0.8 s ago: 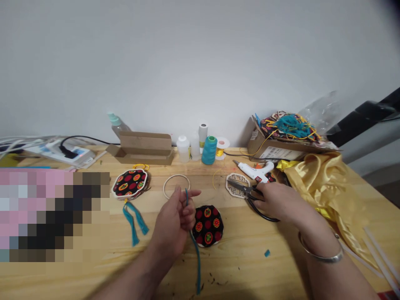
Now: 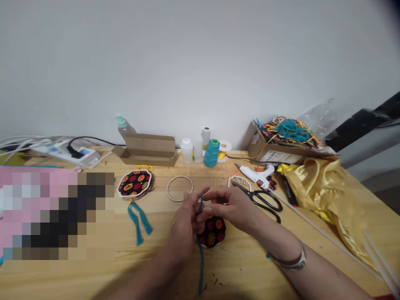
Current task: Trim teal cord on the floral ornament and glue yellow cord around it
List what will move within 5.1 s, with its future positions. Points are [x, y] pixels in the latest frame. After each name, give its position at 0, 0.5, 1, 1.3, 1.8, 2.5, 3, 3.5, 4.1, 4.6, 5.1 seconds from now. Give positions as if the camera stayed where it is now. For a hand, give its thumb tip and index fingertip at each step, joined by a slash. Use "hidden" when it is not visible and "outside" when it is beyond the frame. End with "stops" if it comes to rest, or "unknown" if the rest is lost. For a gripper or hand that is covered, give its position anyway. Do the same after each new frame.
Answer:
loose teal cord: [201, 248] [202, 250] [206, 248] [205, 247] [198, 231] [199, 230] [201, 233] stops
left hand: [188, 190]/[209, 188] [200, 192]/[214, 192] [215, 203]/[221, 210] [216, 204]/[218, 214] [200, 192]/[200, 194] [200, 191]/[201, 194] [205, 195]/[207, 199] [206, 195]/[209, 197] [206, 196]/[208, 200] [206, 196]/[205, 197] [211, 198]/[214, 204]
right hand: [204, 210]/[200, 207] [205, 206]/[208, 210] [209, 200]/[215, 205] [209, 201]/[214, 208] [212, 197]/[212, 201] [215, 193]/[213, 198] [217, 190]/[216, 196] [211, 199]/[210, 203] [209, 203]/[208, 205] [212, 199]/[209, 201] [213, 193]/[210, 196]

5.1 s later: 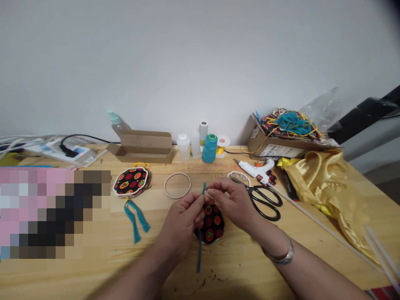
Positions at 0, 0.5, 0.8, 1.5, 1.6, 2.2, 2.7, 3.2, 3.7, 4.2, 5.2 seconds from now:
loose teal cord: [199, 232] [199, 234] [199, 234] [214, 195] [214, 194] [220, 187] [210, 197] [206, 221] [205, 234] [202, 247] [194, 240]
left hand: [207, 196]/[211, 201] [210, 198]/[215, 205] [209, 198]/[212, 206] [211, 201]/[215, 207] [208, 200]/[214, 202] [210, 198]/[220, 211] [213, 202]/[214, 214] [208, 199]/[211, 202] [207, 196]/[208, 204] [209, 201]/[212, 210] [202, 198]/[206, 210]
right hand: [210, 190]/[207, 193] [209, 190]/[209, 198] [211, 186]/[209, 194] [220, 179]/[219, 186] [229, 174]/[227, 181] [225, 178]/[225, 184] [211, 226]/[210, 235] [216, 262]/[222, 268] [211, 260]/[215, 266] [214, 200]/[198, 195] [222, 89]/[217, 96]

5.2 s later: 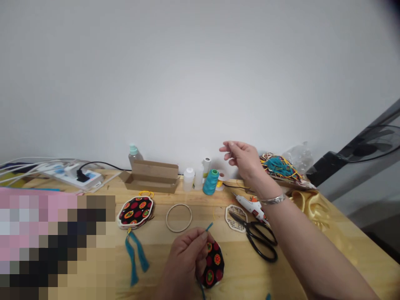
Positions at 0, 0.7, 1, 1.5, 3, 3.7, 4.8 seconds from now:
black scissors: [252, 232] [252, 232] [252, 232] [252, 232] [243, 248] [240, 247] [252, 223]
loose teal cord: [202, 275] [203, 290] [203, 288] [207, 287] stops
left hand: [210, 231]/[212, 244] [210, 230]/[212, 241] [209, 228]/[212, 237] [210, 229]/[214, 235] [218, 231]/[218, 242] [218, 232]/[218, 241] [206, 223]/[210, 230]
right hand: [228, 142]/[223, 145] [245, 152]/[237, 158] [240, 213]/[224, 205] [267, 243]/[258, 228] [229, 261]/[247, 261] [227, 259]/[244, 261] [247, 227]/[256, 227]

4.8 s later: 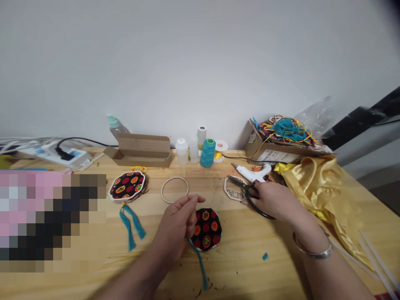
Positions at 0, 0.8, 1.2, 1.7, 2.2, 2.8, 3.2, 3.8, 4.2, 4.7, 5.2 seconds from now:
loose teal cord: [198, 253] [197, 250] [198, 252] [199, 253] [194, 244] stops
left hand: [197, 196]/[203, 201] [184, 192]/[206, 191] [189, 193]/[210, 193] [207, 202]/[210, 212] [194, 195]/[194, 201] [194, 195]/[195, 198] [196, 195]/[199, 199] [199, 197]/[207, 198] [199, 197]/[207, 198] [200, 197]/[205, 200] [204, 200]/[207, 209]
right hand: [245, 197]/[255, 195] [197, 212]/[197, 212] [200, 207]/[203, 213] [207, 199]/[207, 204] [212, 197]/[211, 201] [212, 201]/[211, 206] [216, 191]/[215, 196] [204, 211]/[202, 217] [203, 213]/[201, 217] [206, 207]/[204, 211] [205, 200]/[203, 199]

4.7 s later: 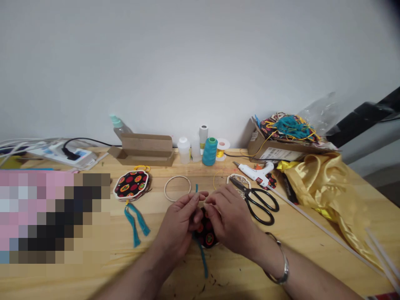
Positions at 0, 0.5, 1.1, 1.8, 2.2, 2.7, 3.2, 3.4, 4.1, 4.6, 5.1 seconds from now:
loose teal cord: [199, 241] [198, 242] [200, 244] [211, 201] [210, 186] [209, 196] [203, 219] [204, 226] [197, 247] [196, 249] [193, 249]
left hand: [203, 195]/[208, 198] [207, 197]/[210, 207] [214, 201]/[213, 213] [213, 204]/[215, 210] [200, 197]/[200, 188] [209, 200]/[219, 210] [208, 201]/[212, 208] [209, 202]/[210, 207] [208, 200]/[207, 212] [208, 202]/[210, 212] [205, 203]/[206, 213]
right hand: [209, 204]/[207, 208] [208, 198]/[205, 197] [208, 199]/[207, 198] [219, 185]/[219, 191] [239, 172]/[240, 179] [219, 209]/[217, 216] [209, 252]/[211, 260] [209, 270]/[214, 274] [210, 194]/[215, 205] [238, 150]/[235, 159] [236, 90]/[229, 101]

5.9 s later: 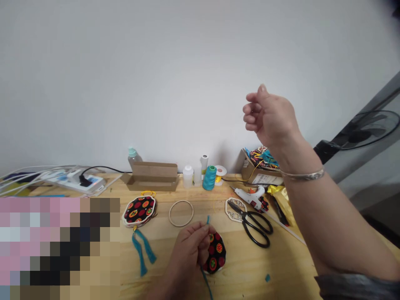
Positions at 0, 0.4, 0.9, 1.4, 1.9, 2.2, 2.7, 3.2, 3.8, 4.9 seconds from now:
black scissors: [249, 221] [249, 221] [249, 221] [249, 221] [249, 221] [250, 219] [255, 224] [237, 219] [244, 240] [238, 238]
loose teal cord: [202, 268] [204, 272] [205, 271] [210, 273] [208, 270] [207, 270] [208, 271] [206, 269] [205, 266] [208, 272]
left hand: [211, 223]/[213, 234] [211, 223]/[212, 232] [212, 222]/[215, 230] [217, 226]/[221, 236] [215, 223]/[215, 231] [213, 222]/[214, 230] [211, 220]/[213, 226] [209, 217]/[211, 223] [208, 216]/[209, 222] [215, 225]/[219, 226]
right hand: [260, 82]/[251, 101] [211, 180]/[210, 186] [215, 208]/[210, 202] [216, 225]/[214, 228] [218, 210]/[217, 215] [258, 226]/[254, 222] [269, 235]/[266, 231] [231, 237]/[230, 223] [236, 253]/[248, 252] [230, 248]/[240, 252]

